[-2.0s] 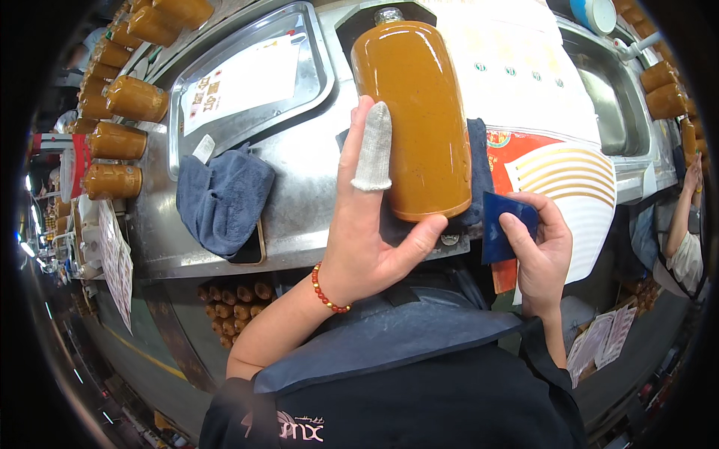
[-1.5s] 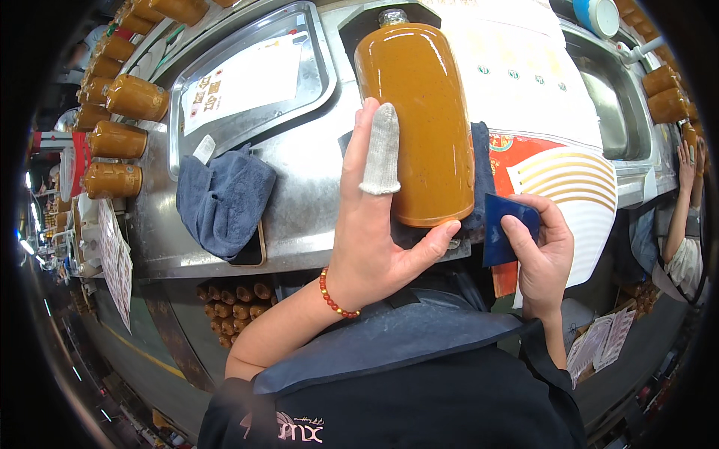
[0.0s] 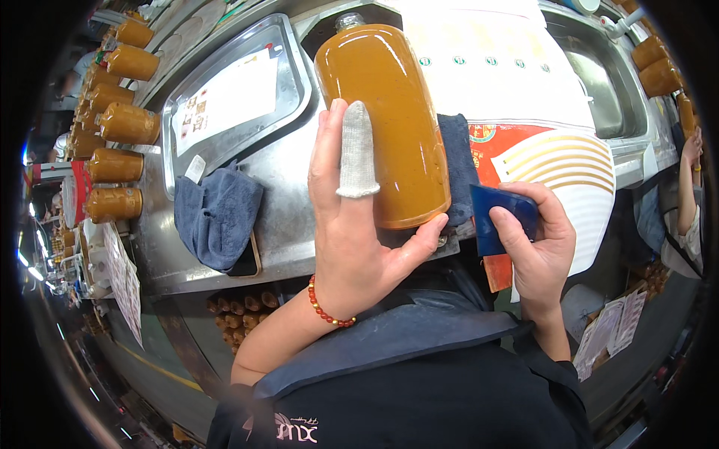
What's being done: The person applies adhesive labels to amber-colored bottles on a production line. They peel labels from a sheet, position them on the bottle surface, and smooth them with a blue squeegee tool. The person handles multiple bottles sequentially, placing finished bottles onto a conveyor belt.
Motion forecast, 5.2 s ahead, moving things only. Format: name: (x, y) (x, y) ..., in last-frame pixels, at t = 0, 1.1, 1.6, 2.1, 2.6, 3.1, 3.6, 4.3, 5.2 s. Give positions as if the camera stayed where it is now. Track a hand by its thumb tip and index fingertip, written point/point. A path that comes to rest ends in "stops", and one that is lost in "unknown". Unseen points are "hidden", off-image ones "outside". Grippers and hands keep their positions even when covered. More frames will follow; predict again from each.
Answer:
blue squeegee: (500, 220) (492, 219) (519, 203) (512, 218) (484, 209) (497, 216) (504, 216) (472, 221) (470, 230)
left hand: (427, 216)/(368, 113) (415, 212)/(374, 118) (422, 231)/(365, 118) (420, 224)/(360, 118) (415, 210)/(394, 117) (413, 212)/(359, 116) (416, 225)/(349, 117) (420, 204)/(388, 110) (434, 211)/(374, 104)
right hand: (492, 214)/(498, 190) (476, 212)/(485, 189) (511, 197)/(520, 173) (505, 216)/(514, 190) (473, 205)/(480, 186) (488, 206)/(493, 191) (497, 210)/(503, 189) (464, 218)/(470, 196) (461, 224)/(466, 202)

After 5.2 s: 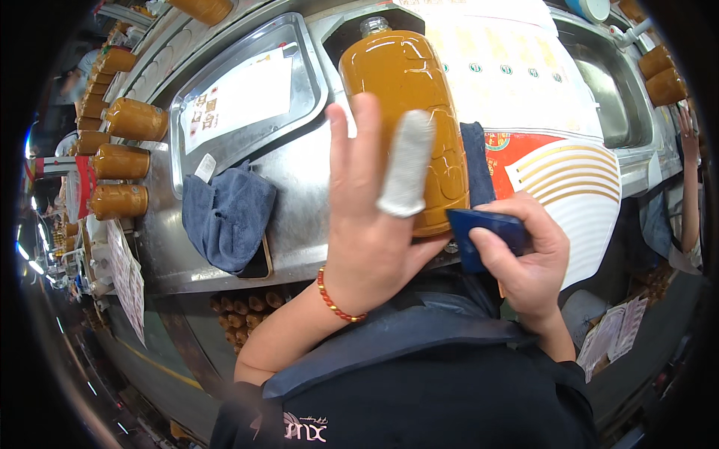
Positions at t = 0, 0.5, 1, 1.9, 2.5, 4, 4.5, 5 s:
blue squeegee: (485, 237) (495, 237) (490, 239) (506, 227) (501, 237) (486, 232) (497, 228) (591, 116)
left hand: (450, 217)/(401, 111) (442, 217)/(400, 113) (440, 218)/(398, 125) (424, 223)/(373, 142) (429, 220)/(388, 141) (438, 214)/(399, 131) (425, 215)/(376, 134) (429, 231)/(390, 154)
right hand: (477, 230)/(482, 210) (483, 229)/(487, 212) (477, 234)/(481, 214) (490, 223)/(494, 206) (485, 232)/(490, 213) (478, 227)/(480, 208) (489, 218)/(490, 202) (588, 69)/(577, 91)

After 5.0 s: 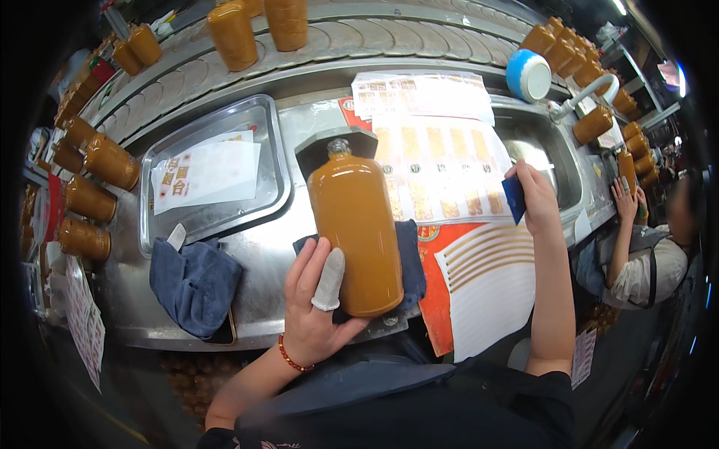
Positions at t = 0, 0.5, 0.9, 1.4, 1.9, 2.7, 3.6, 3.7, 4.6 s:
blue squeegee: (513, 198) (436, 119) (490, 126) (492, 128) (487, 128) (523, 156) (498, 177) (495, 196) (412, 235)
small gold-print label: hidden hidden (464, 110) (468, 112) (470, 113) hidden (450, 161) (440, 183) (362, 211)
left hand: (370, 308)/(340, 252) (379, 316)/(351, 265) (381, 317)/(352, 264) (375, 314)/(341, 262) (375, 312)/(340, 258) (374, 318)/(306, 230) (340, 214)/(313, 175) (339, 211)/(314, 173) (371, 225)/(338, 181)
right hand: (513, 157)/(502, 177) (415, 106)/(434, 103) (467, 110)/(487, 108) (472, 112)/(491, 119) (474, 114)/(486, 112) (519, 140)/(520, 139) (467, 137)/(458, 130) (457, 152)/(447, 145) (371, 199)/(363, 174)

